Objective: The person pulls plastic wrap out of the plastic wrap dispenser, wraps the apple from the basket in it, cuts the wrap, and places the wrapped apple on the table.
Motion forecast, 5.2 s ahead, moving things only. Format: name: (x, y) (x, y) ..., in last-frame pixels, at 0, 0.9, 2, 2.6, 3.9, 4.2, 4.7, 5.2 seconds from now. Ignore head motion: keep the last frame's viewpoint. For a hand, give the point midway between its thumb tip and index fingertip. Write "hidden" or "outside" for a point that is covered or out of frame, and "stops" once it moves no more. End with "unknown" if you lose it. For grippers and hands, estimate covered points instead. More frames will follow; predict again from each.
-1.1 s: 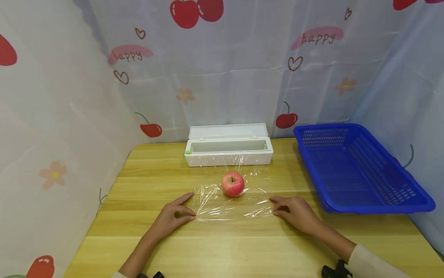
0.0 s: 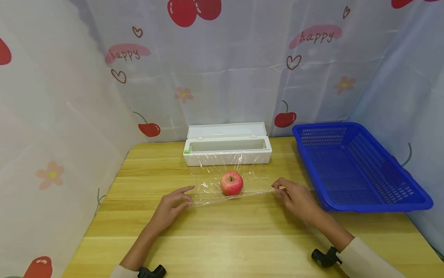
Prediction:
left hand: (194, 204) (195, 185) (195, 182) (194, 180) (227, 179) (231, 178) stops
right hand: (277, 190) (275, 179) (269, 175) (269, 175) (268, 176) (268, 175) (267, 175) (263, 164)

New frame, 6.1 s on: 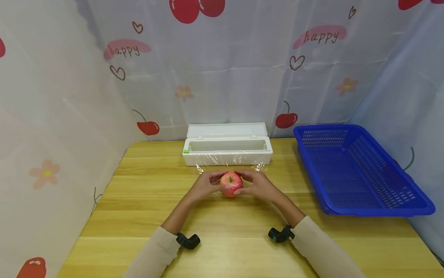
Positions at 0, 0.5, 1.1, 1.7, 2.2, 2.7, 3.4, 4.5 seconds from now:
red apple: (232, 184) (231, 184) (231, 185) (231, 185) (231, 183) (231, 180) (231, 178) (230, 170)
clear plastic wrap sheet: (232, 176) (231, 176) (231, 176) (230, 177) (230, 174) (230, 172) (230, 171) (230, 166)
left hand: (230, 179) (230, 179) (229, 179) (224, 169) (229, 189) (230, 185) (230, 180) (231, 171)
right hand: (236, 182) (234, 183) (233, 183) (234, 182) (234, 179) (235, 174) stops

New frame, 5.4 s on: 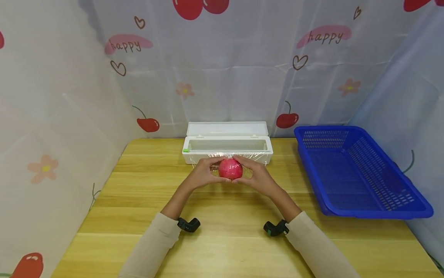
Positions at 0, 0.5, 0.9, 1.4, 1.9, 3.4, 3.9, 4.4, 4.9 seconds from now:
left hand: (232, 171) (232, 172) (232, 171) (233, 169) (233, 169) (236, 181) stops

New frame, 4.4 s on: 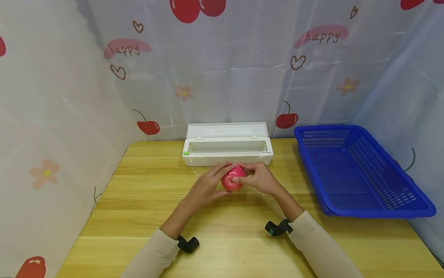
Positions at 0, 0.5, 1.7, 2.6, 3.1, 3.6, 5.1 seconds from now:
right hand: (236, 172) (235, 173) (236, 174) (242, 161) (231, 177) (233, 181) (235, 180)

